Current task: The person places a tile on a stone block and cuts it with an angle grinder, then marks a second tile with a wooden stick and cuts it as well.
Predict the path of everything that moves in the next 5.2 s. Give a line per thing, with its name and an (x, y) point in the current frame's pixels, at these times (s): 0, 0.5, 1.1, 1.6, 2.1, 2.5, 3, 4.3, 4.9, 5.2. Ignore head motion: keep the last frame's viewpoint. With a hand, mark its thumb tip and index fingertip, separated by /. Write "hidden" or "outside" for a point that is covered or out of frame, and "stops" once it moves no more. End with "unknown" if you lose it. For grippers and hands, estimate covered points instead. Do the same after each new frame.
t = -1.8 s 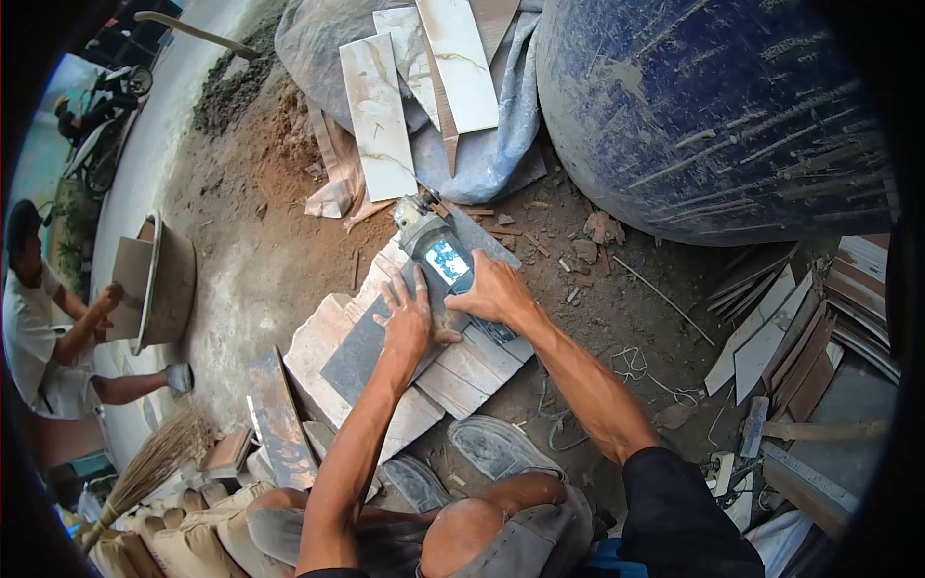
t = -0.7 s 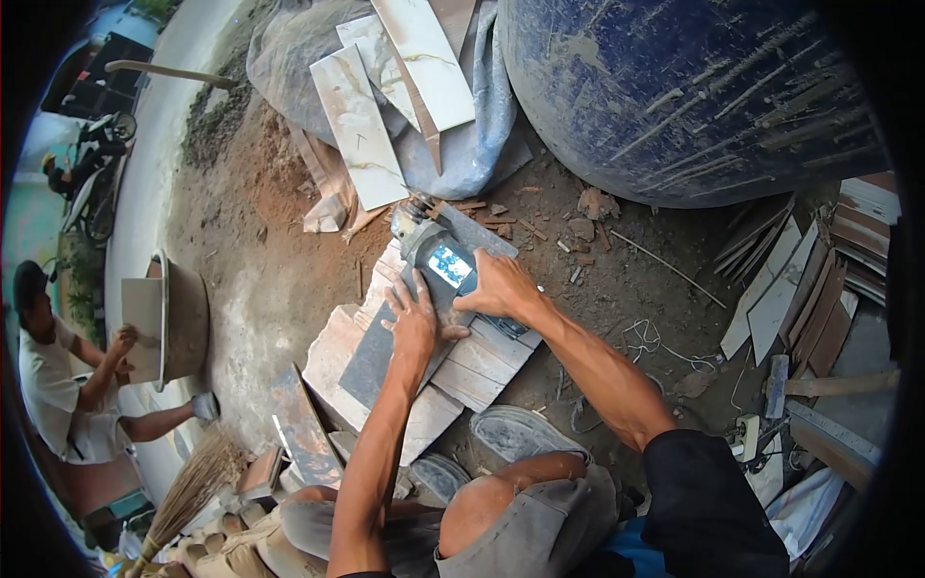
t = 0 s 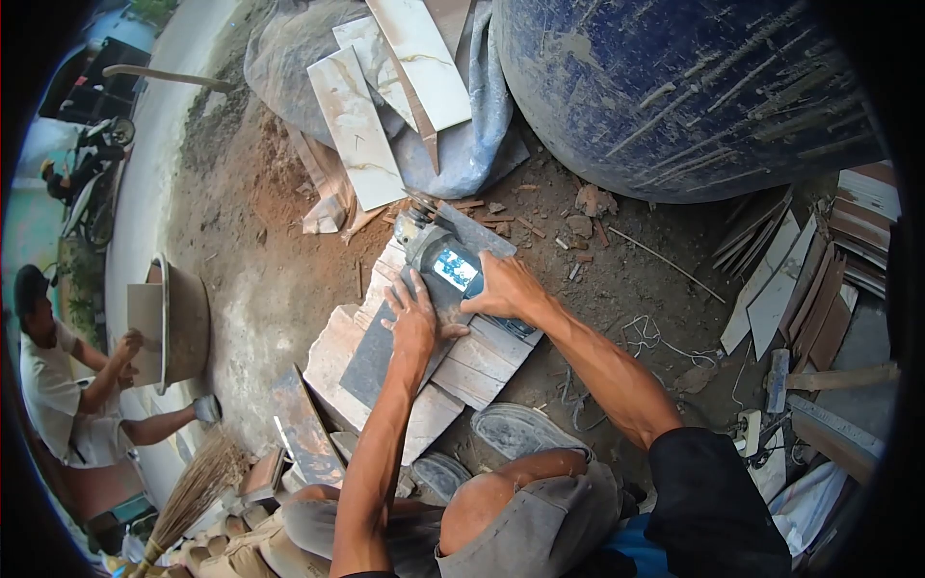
blue angle grinder: (455, 267) (460, 271) (464, 273) (465, 274) (473, 277) (478, 279) (478, 279) (486, 283) (494, 291) (495, 290)
right hand: (471, 304)/(491, 269) (475, 308)/(496, 271) (481, 310)/(500, 275) (482, 311)/(502, 275) (490, 314)/(508, 278) (495, 317)/(512, 281) (495, 315)/(513, 280) (504, 320)/(517, 285) (512, 328)/(529, 293) (512, 328)/(527, 294)

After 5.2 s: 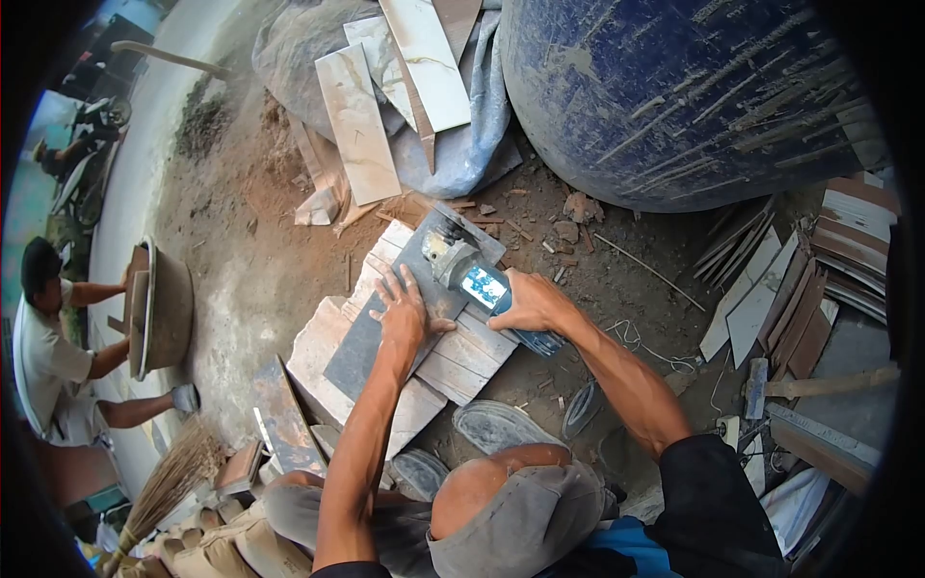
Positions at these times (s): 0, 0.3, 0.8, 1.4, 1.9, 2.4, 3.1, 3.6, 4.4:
blue angle grinder: (484, 286) (485, 287) (489, 290) (491, 291) (498, 297) (502, 299) stops
right hand: (499, 323)/(515, 291) (501, 324)/(516, 291) (504, 329)/(519, 297) (505, 328)/(521, 297) (512, 335)/(525, 303) (517, 338)/(529, 304) (523, 344)/(535, 306) stops

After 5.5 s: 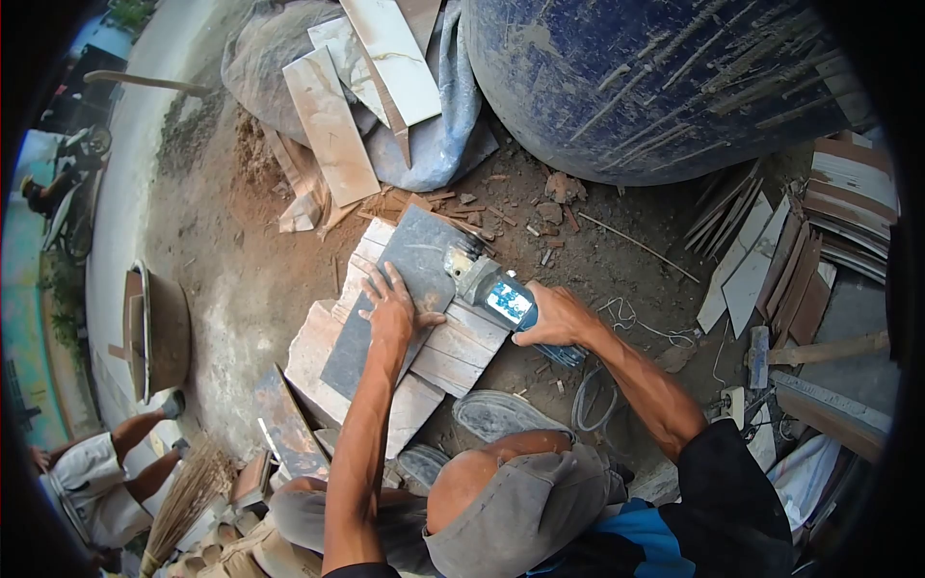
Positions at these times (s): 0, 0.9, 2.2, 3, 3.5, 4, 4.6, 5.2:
blue angle grinder: (507, 301) (503, 295) (595, 311) (607, 299) stops
dark gray rectangular tile: hidden (402, 304) (388, 324) (406, 310) (396, 318) stops
right hand: (523, 339)/(533, 300) (520, 337)/(529, 296) (593, 348)/(617, 312) (605, 335)/(631, 305) stops

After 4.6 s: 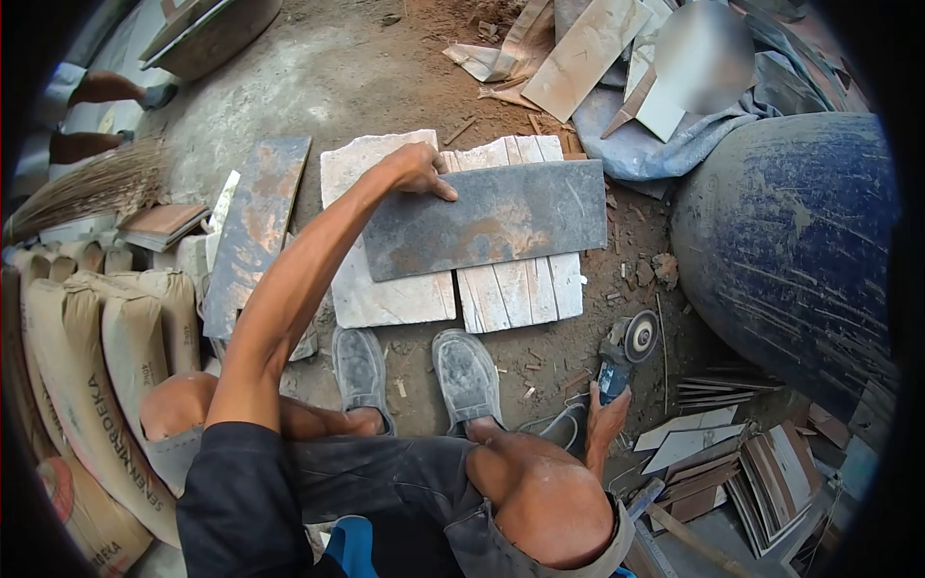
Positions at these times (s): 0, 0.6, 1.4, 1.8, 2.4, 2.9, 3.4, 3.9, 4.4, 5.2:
dark gray rectangular tile: (486, 218) (493, 219) (489, 218) (487, 219) (488, 220) (487, 228) (474, 250) (477, 246) (479, 251) (490, 251)
left hand: (450, 202)/(440, 171) (471, 166)/(437, 185) (473, 167)/(435, 185) (473, 168)/(435, 186) (473, 168)/(435, 185) (476, 182)/(440, 196) (480, 196)/(452, 205) (478, 202)/(453, 206) (485, 209)/(456, 222) (483, 211)/(467, 235)

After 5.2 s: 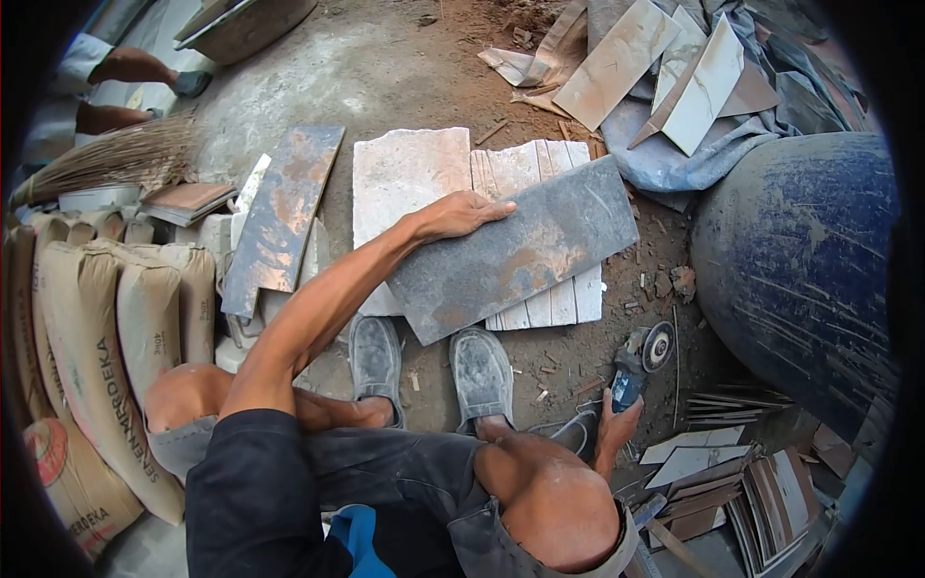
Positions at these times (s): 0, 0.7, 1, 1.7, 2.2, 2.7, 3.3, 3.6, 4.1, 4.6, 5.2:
dark gray rectangular tile: (516, 249) (538, 206) (540, 188) (496, 170) (487, 179) (484, 200) (493, 207) (496, 233) stops
narrow brown stick-like strip: hidden (617, 219) (617, 219) (617, 219) (617, 219) (617, 219) (617, 219) (617, 219) (617, 219) (615, 230) (470, 181)
left hand: (512, 208)/(494, 233) (516, 176)/(512, 212) (526, 175)/(521, 190) (516, 185)/(502, 203) (500, 190)/(482, 201) (504, 209)/(490, 232) (509, 221)/(511, 251) (515, 254)/(516, 279) (601, 226)/(596, 223) (611, 205)/(605, 204) (474, 201)/(463, 196)

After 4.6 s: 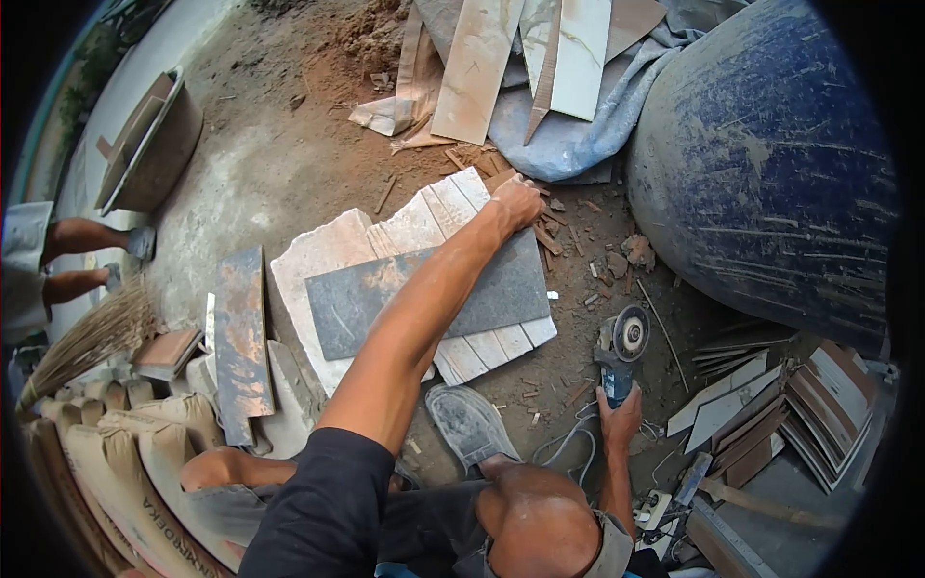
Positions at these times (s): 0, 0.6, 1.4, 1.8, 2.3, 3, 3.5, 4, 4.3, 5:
narrow brown stick-like strip: (542, 234) (363, 271) (393, 287) (392, 287) (390, 287) (391, 291) (427, 282) (453, 273) (450, 274) (436, 280)
left hand: (528, 212)/(523, 212) (373, 289)/(364, 287) (397, 302)/(390, 304) (394, 296)/(380, 309) (409, 179)/(406, 170) (390, 252)/(363, 244) (424, 248)/(407, 234) (452, 240)/(434, 225) (448, 241)/(434, 227) (436, 304)/(432, 223)

